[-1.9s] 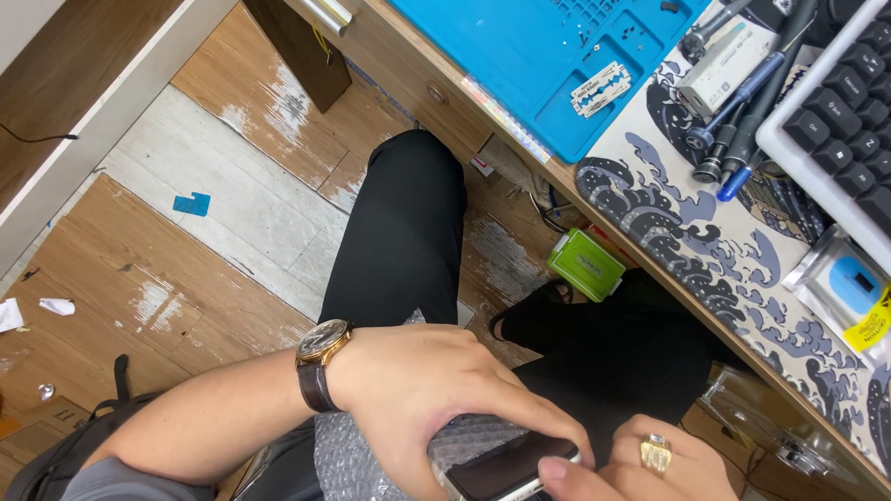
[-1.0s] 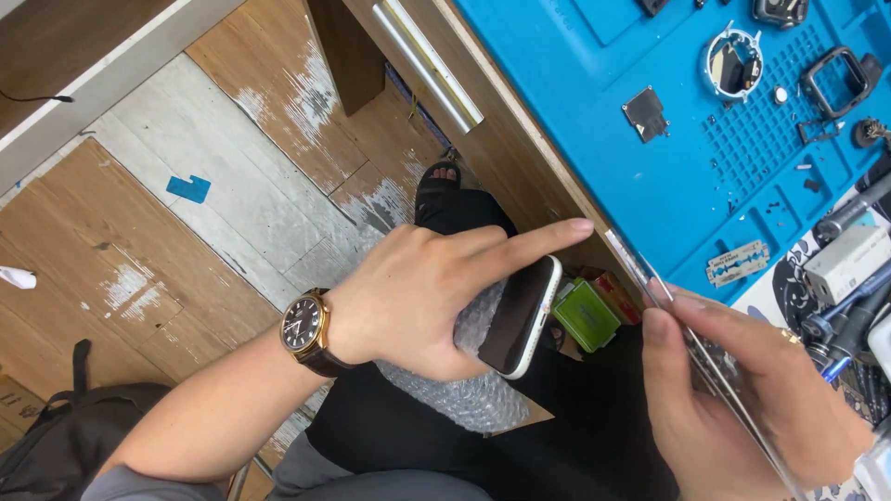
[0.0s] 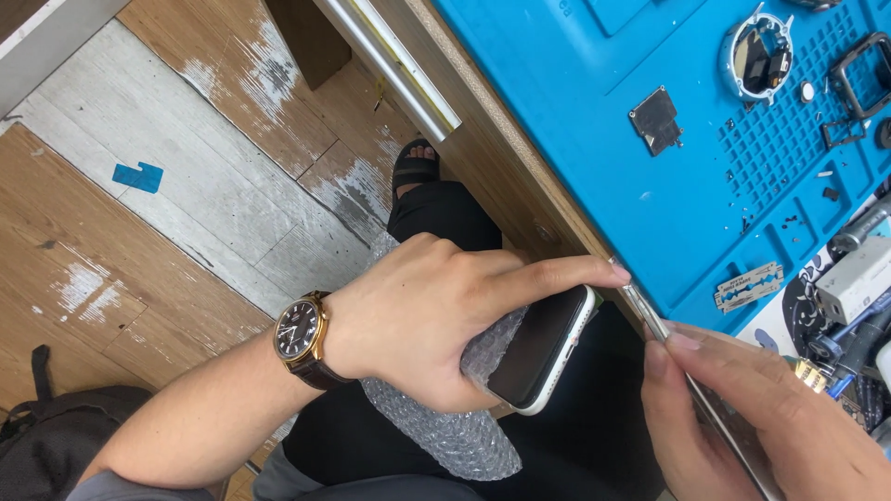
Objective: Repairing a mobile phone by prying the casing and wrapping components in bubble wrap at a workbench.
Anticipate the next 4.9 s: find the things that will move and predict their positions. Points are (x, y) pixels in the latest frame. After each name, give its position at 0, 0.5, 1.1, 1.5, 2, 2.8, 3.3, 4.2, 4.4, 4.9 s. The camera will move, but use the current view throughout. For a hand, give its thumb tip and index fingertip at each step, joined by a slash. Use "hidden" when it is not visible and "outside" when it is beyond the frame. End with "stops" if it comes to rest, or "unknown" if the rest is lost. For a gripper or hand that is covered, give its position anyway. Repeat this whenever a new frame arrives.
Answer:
white phone in a bubble wrap sleeve: (533, 348) (530, 341) (533, 460) outside outside outside outside outside outside outside
metal tweezers: (707, 401) (711, 394) outside outside outside outside outside outside outside outside
medium bubble wrap pouch: (443, 424) (428, 431) (387, 491) outside outside outside outside outside outside outside
left hand: (535, 384)/(611, 265) (527, 389)/(613, 262) outside/(631, 401) outside outside outside outside outside outside outside
right hand: (636, 358)/(670, 321) (646, 351)/(678, 316) (573, 476)/(571, 444) outside outside outside outside outside outside outside

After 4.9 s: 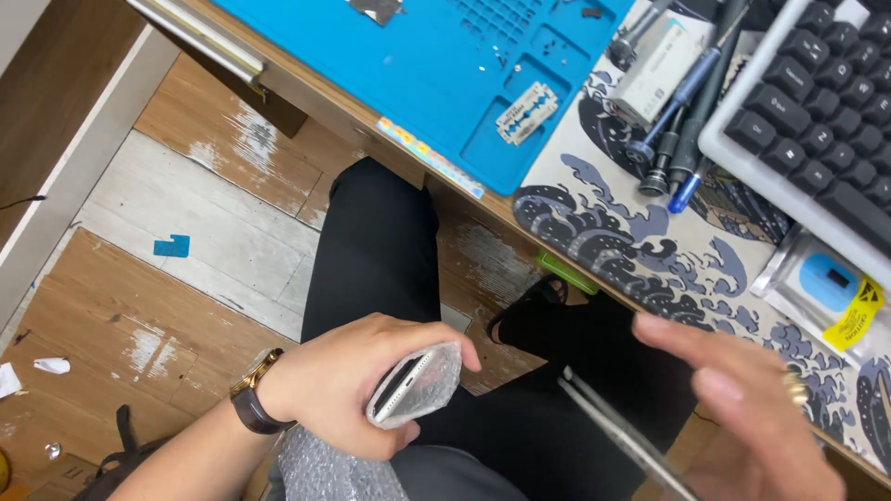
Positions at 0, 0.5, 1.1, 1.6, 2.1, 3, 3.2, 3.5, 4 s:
white phone in a bubble wrap sleeve: (414, 385) (400, 390) (573, 399) (689, 491) outside outside outside outside outside
metal tweezers: (626, 437) (620, 282) (614, 138) (614, 138) hidden hidden hidden hidden hidden
medium bubble wrap pouch: (334, 470) (329, 478) (505, 498) (597, 493) (644, 475) (696, 443) (681, 438) (662, 466) (630, 426)
left hand: (410, 433)/(474, 372) (394, 447)/(447, 343) (585, 484)/(602, 340) (596, 463)/(648, 410) (666, 447)/(666, 425) outside (647, 478)/(648, 472) outside/(658, 473) (615, 497)/(618, 491)

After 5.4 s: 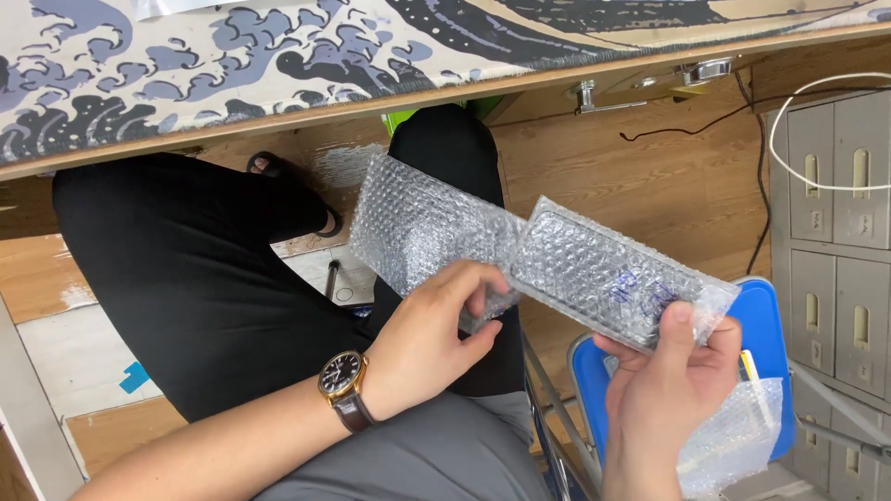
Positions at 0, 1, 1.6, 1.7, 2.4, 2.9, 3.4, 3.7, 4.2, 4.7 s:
white phone in a bubble wrap sleeve: (617, 280) (646, 342) (666, 323) (663, 322) (513, 319) (363, 334) (425, 324) (468, 319) (456, 365) (439, 366)
medium bubble wrap pouch: (429, 230) (448, 254) (460, 276) (471, 291) (526, 313) (408, 328) (462, 299) (503, 301) (501, 336) (471, 349)
left hand: (492, 326)/(500, 297) (500, 281)/(511, 207) (534, 316)/(529, 253) (527, 292)/(519, 260) (494, 300)/(517, 293) (276, 429)/(328, 307) (430, 283)/(423, 273) (460, 376)/(450, 288) (437, 389)/(432, 356) (425, 395)/(437, 356)
right hand: (685, 307)/(690, 330) (718, 360)/(732, 387) (762, 347)/(768, 369) (758, 344)/(767, 369) (558, 328)/(568, 316) (498, 299)/(494, 282) (541, 288)/(532, 266) (570, 313)/(559, 276) (563, 327)/(570, 317) (486, 365)/(487, 321)

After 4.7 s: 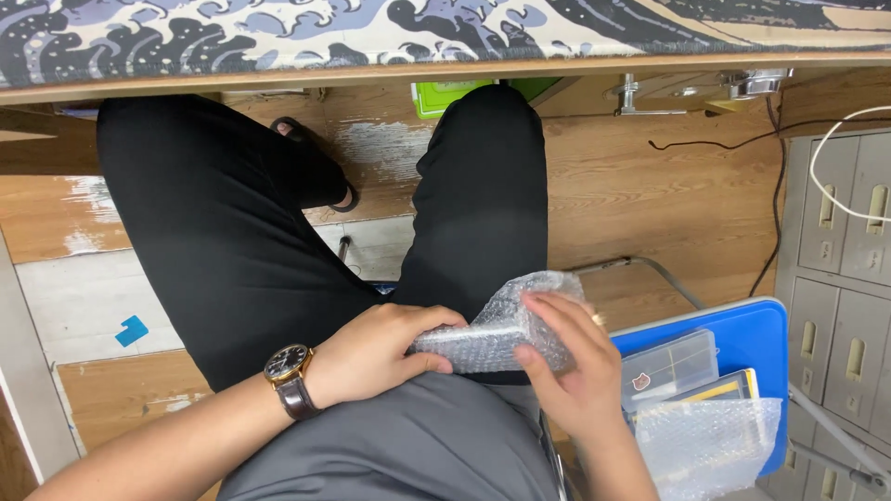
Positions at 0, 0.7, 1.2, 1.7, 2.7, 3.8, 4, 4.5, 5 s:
white phone in a bubble wrap sleeve: (471, 345) (451, 358) (494, 282) (509, 309) (478, 304) (492, 337) (469, 348) (464, 358) (455, 358)
medium bubble wrap pouch: (504, 331) (494, 366) (536, 242) (532, 274) (505, 302) (475, 335) (459, 348) (464, 358) (455, 358)
left hand: (452, 372)/(466, 335) (437, 311)/(483, 330) (500, 300)/(501, 250) (499, 258)/(500, 228) (495, 272)/(484, 254) (433, 301)/(445, 292) (411, 320)/(427, 328) (405, 356)/(427, 349) (428, 364)/(428, 363)
right hand: (521, 347)/(525, 304) (580, 291)/(566, 307) (714, 319)/(705, 255) (580, 278)/(569, 254) (562, 282)/(547, 266) (527, 323)/(530, 288) (521, 338)/(524, 343) (523, 342)/(517, 340) (453, 403)/(466, 312)

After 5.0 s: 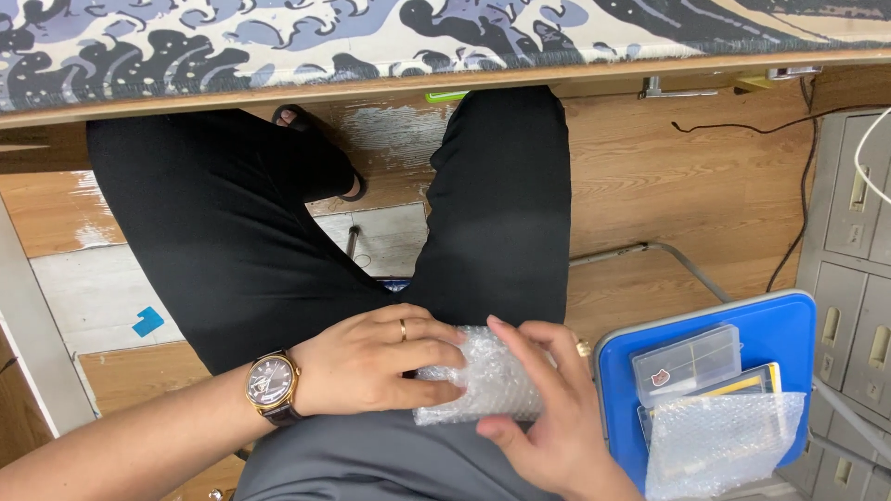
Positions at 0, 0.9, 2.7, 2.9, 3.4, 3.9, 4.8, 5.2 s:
white phone in a bubble wrap sleeve: (480, 379) (474, 332) (410, 252) (399, 287) (446, 371) (492, 278) (636, 239) (479, 320)
medium bubble wrap pouch: (480, 379) (474, 332) (410, 252) (399, 287) (446, 371) (492, 278) (636, 239) (479, 320)
large bubble wrap bag: (724, 443) (724, 443) (755, 449) outside (424, 192) (420, 206) (467, 281) (477, 297)
left hand: (451, 383)/(452, 383) (469, 318)/(478, 299) (399, 242)/(406, 199) (396, 312)/(423, 247) (444, 360)/(477, 276) (451, 226)/(493, 218) (531, 234)/(534, 238) (529, 268)/(554, 148)
right hand: (480, 430)/(491, 329) (502, 322)/(491, 310) (815, 482)/(814, 489) outside (493, 347)/(482, 327) (507, 281)/(520, 230) (611, 276)/(662, 224) (489, 323)/(475, 267)

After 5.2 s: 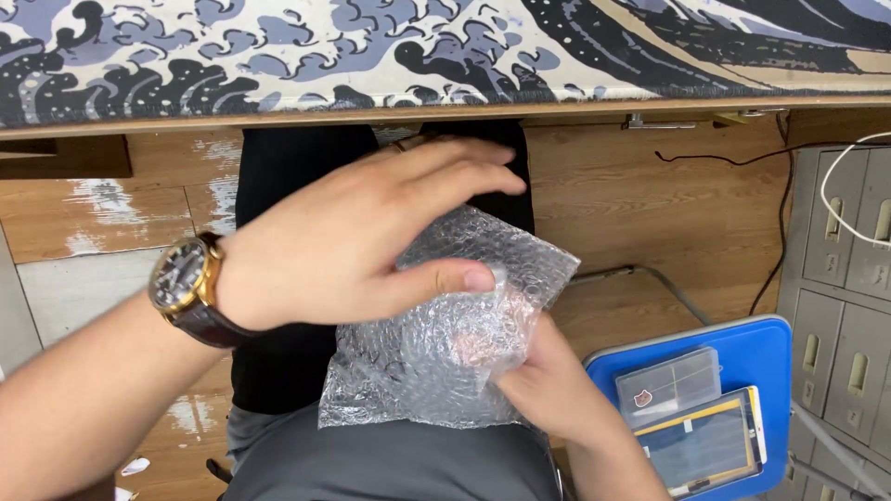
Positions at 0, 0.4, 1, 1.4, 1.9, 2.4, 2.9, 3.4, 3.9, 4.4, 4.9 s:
white phone in a bubble wrap sleeve: (452, 341) (546, 337) (433, 309) (427, 373) (407, 319) (426, 336) (526, 337) (551, 335) (525, 328) (505, 322) (462, 386)
medium bubble wrap pouch: (452, 341) (546, 337) (433, 309) (427, 373) (407, 319) (426, 336) (526, 337) (551, 335) (525, 328) (505, 322) (462, 386)
large bubble wrap bag: (445, 320) (593, 305) (484, 284) (464, 323) (415, 292) (447, 297) (539, 265) (572, 273) (581, 288) (519, 260) (520, 296)
left hand: (489, 295)/(517, 187) (561, 267)/(589, 238) (361, 264)/(392, 258) (262, 316)/(304, 303) (289, 342)/(252, 299) (316, 319)/(296, 292) (413, 355)/(442, 288) (437, 295)/(475, 263) (447, 325)/(470, 261) (288, 309)/(296, 246) (419, 292)/(448, 290)
right hand: (461, 344)/(451, 290) (567, 322)/(557, 258) (508, 352)/(518, 311) (532, 363)/(554, 357) (532, 312)/(553, 263) (590, 280)/(593, 281) (662, 253)/(675, 237) (709, 376)/(719, 367) (755, 391)/(766, 356) (580, 285)/(591, 256) (589, 306)/(595, 248)

